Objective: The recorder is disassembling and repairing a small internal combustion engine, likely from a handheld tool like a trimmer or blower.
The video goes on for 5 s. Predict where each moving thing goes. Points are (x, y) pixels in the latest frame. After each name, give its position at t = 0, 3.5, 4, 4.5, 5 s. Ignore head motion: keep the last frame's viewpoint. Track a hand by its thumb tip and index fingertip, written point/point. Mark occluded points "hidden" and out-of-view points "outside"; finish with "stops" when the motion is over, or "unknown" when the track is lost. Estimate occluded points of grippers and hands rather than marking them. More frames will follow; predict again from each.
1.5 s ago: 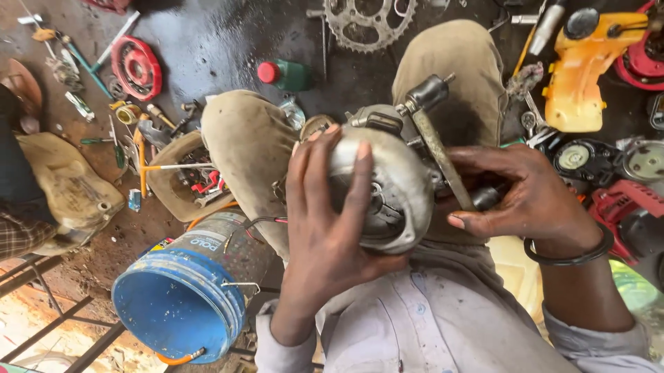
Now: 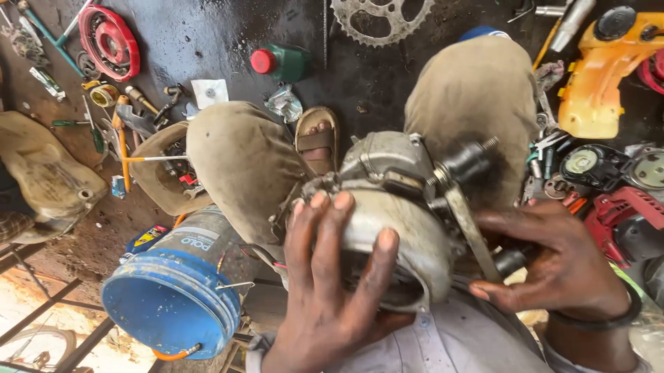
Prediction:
small silver engine with mounting bracket: (382, 223) hidden hidden (375, 235) (378, 256)

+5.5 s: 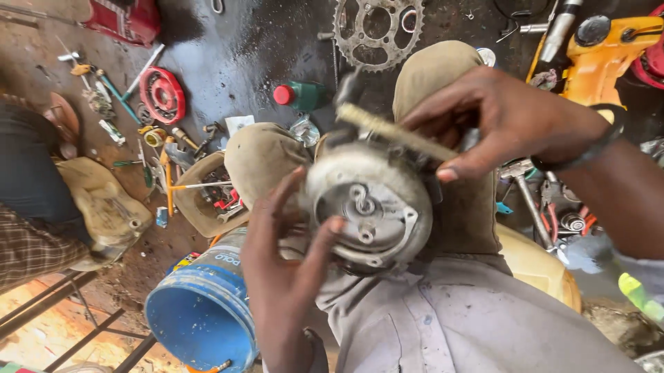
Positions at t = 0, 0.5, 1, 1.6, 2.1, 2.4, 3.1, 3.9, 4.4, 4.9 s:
small silver engine with mounting bracket: (371, 197) (344, 215) (359, 204) (376, 208) (351, 204) (349, 199) (350, 195) (353, 210) (343, 206) (341, 206)
steel hammer: (530, 205) (530, 205) (530, 205) (543, 187) (506, 289) (478, 284) (486, 250) (404, 216) (382, 267) (423, 217)
left hand: (349, 223)/(291, 166) (313, 215)/(291, 177) (321, 210)/(301, 171) (393, 248)/(301, 207) (400, 252)/(314, 221) (397, 249)/(323, 212) (394, 243)/(319, 203) (397, 261)/(314, 210) (382, 249)/(282, 223) (385, 252)/(280, 212)
right hand: (445, 178)/(402, 132) (361, 183)/(314, 165) (585, 166)/(598, 165) (548, 200)/(558, 194) (539, 237)/(533, 235) (448, 266)/(462, 237) (478, 267)/(483, 251) (424, 241)/(438, 222) (418, 270)/(433, 256) (452, 232)/(475, 217)

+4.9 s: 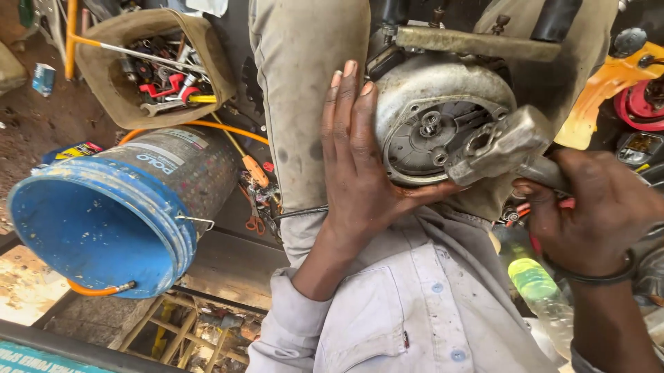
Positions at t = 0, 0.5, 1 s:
small silver engine with mounting bracket: (444, 109) (438, 105) (463, 85)
steel hammer: (506, 151) (591, 148) (516, 165)
left hand: (458, 181)/(366, 91) (458, 174)/(369, 77) (477, 136)/(400, 37)
right hand: (517, 177)/(557, 165) (573, 186)/(585, 190) (516, 183)/(528, 181)

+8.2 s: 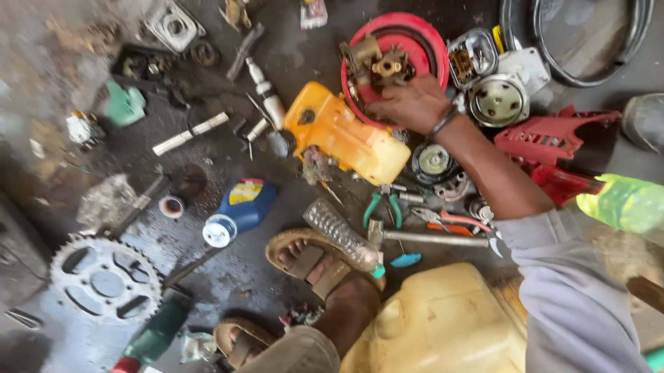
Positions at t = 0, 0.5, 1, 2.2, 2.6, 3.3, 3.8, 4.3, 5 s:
right hand: (386, 114)/(370, 109) (384, 126)/(370, 123) (373, 132)/(370, 121) outside outside outside outside outside outside

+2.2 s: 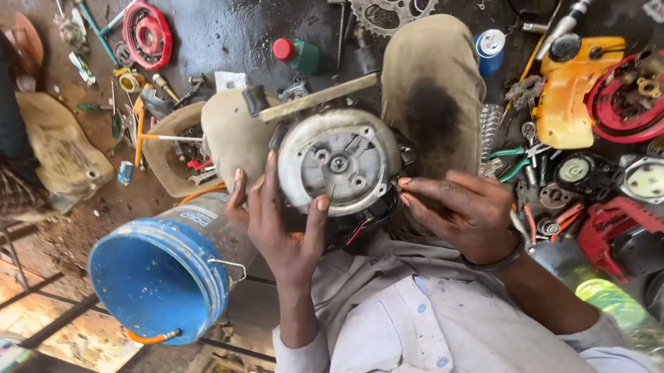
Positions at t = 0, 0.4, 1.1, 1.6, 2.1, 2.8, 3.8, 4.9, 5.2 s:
small silver engine with mounting bracket: (337, 166) (338, 162) (299, 197) (299, 197) (299, 197) (327, 183) (362, 176) (366, 157) (356, 146)
small metal bolt: (395, 183) (387, 212) (372, 262) (363, 264) (295, 245) (303, 209) (293, 214) hidden hidden
left hand: (328, 194)/(272, 157) (331, 197)/(277, 155) (367, 285)/(337, 263) (347, 280)/(333, 271) (298, 257)/(284, 249) (309, 229)/(293, 221) (298, 226)/(282, 220) (318, 190)/(314, 184) (332, 182)/(327, 186)
right hand: (406, 196)/(406, 176) (402, 182)/(403, 169) (412, 249)/(387, 218) (388, 263)/(363, 232) (371, 199)/(360, 186) (390, 124)/(357, 113) (425, 108)/(392, 114) (536, 180)/(538, 171) (528, 205)/(528, 203)

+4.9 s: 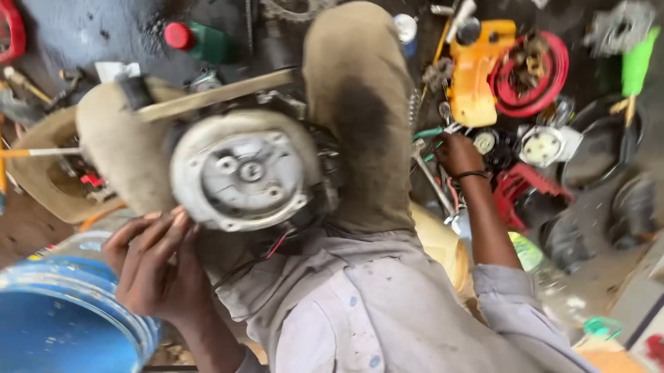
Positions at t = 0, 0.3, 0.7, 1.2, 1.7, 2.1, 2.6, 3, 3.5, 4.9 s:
small silver engine with mounting bracket: (249, 168) (238, 154) (248, 175) (213, 205) (205, 243) (208, 260) (189, 279) (185, 286) (179, 312) (210, 276)
T-wrench with blue handle: hidden (419, 169) (415, 172) (406, 181) (379, 207) (255, 262) (254, 260) (214, 284) (228, 277) (208, 303)
left hand: (197, 219)/(185, 216) (213, 206)/(204, 213) (203, 226)/(192, 225) (173, 248)/(130, 237) (180, 261)/(159, 258) (197, 259)/(173, 251) (197, 271)/(153, 261) (192, 270)/(168, 264) (196, 284)/(151, 277) (206, 259)/(195, 262)
right hand: (436, 149)/(436, 141) (434, 171)/(434, 169) (409, 179)/(405, 173) (388, 175)/(376, 157) (374, 203)/(373, 198) (217, 264)/(208, 274) (211, 255)/(204, 261) (183, 297)/(178, 297) (192, 282)/(182, 287) (188, 311)/(162, 311)

